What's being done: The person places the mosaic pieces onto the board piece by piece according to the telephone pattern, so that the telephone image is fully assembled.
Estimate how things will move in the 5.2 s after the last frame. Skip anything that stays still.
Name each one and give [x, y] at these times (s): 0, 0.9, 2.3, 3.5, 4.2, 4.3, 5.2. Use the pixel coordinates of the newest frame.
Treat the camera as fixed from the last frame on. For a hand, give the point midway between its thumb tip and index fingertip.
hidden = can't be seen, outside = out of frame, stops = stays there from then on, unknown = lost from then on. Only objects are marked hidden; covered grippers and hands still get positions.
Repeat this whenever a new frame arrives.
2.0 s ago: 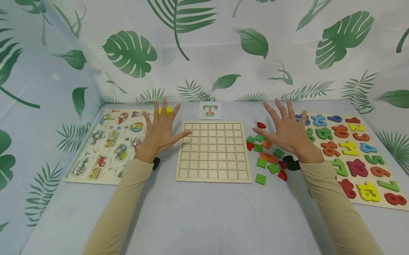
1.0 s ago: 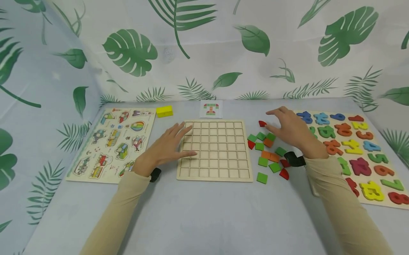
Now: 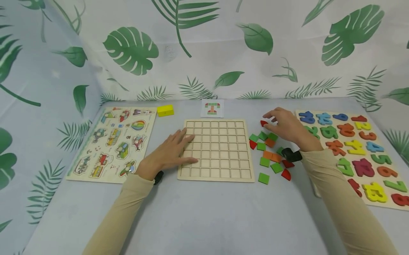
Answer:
red quarter-circle tile: [263, 123] [264, 123] [265, 123] [240, 117] [234, 129] stops
right hand: [271, 122] [268, 124] [270, 124] [246, 118] [239, 127] stops

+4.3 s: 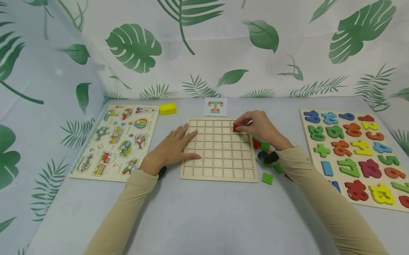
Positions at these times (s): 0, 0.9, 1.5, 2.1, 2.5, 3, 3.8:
right hand: [242, 127] [241, 128] [240, 128] [240, 129] [255, 133] [273, 138] [273, 137]

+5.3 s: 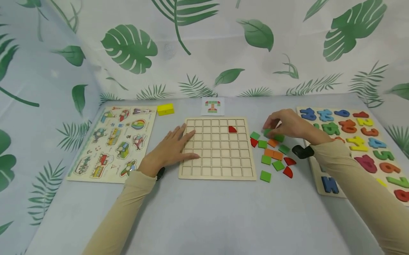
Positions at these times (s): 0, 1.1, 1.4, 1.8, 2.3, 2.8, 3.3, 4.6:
green square tile: [267, 132] [226, 123] [224, 129] stops
right hand: [272, 133] [232, 122] [230, 127] [231, 127] [229, 128] [229, 128] [229, 128] [263, 135]

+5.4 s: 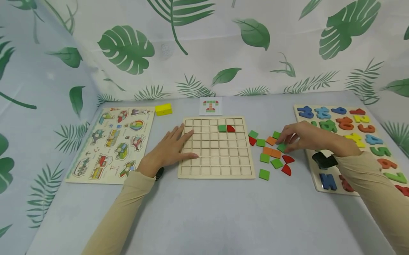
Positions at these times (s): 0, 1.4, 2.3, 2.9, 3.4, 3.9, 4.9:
green square tile: [282, 147] [284, 144] [224, 127] [215, 126] [213, 129] stops
right hand: [286, 149] [289, 145] [232, 127] [220, 125] [218, 128] stops

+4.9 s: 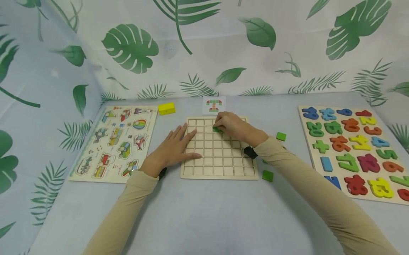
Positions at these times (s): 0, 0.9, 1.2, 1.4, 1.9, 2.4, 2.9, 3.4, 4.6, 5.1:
green square tile: [257, 135] [257, 135] [257, 135] [257, 135] [257, 135] [260, 135] [260, 135] [261, 135] [213, 125] [208, 128]
right hand: [222, 128] [229, 126] [247, 127] [256, 132] [264, 136] [266, 136] [265, 135] [266, 136] [219, 125] [213, 127]

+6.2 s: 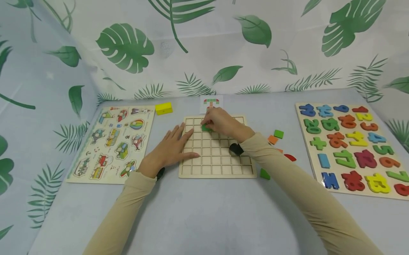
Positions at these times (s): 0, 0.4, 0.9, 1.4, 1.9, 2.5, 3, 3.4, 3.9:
right hand: [210, 127] [210, 127] [211, 130] [248, 128] [261, 141] [262, 141] [262, 141] [260, 142] [258, 136]

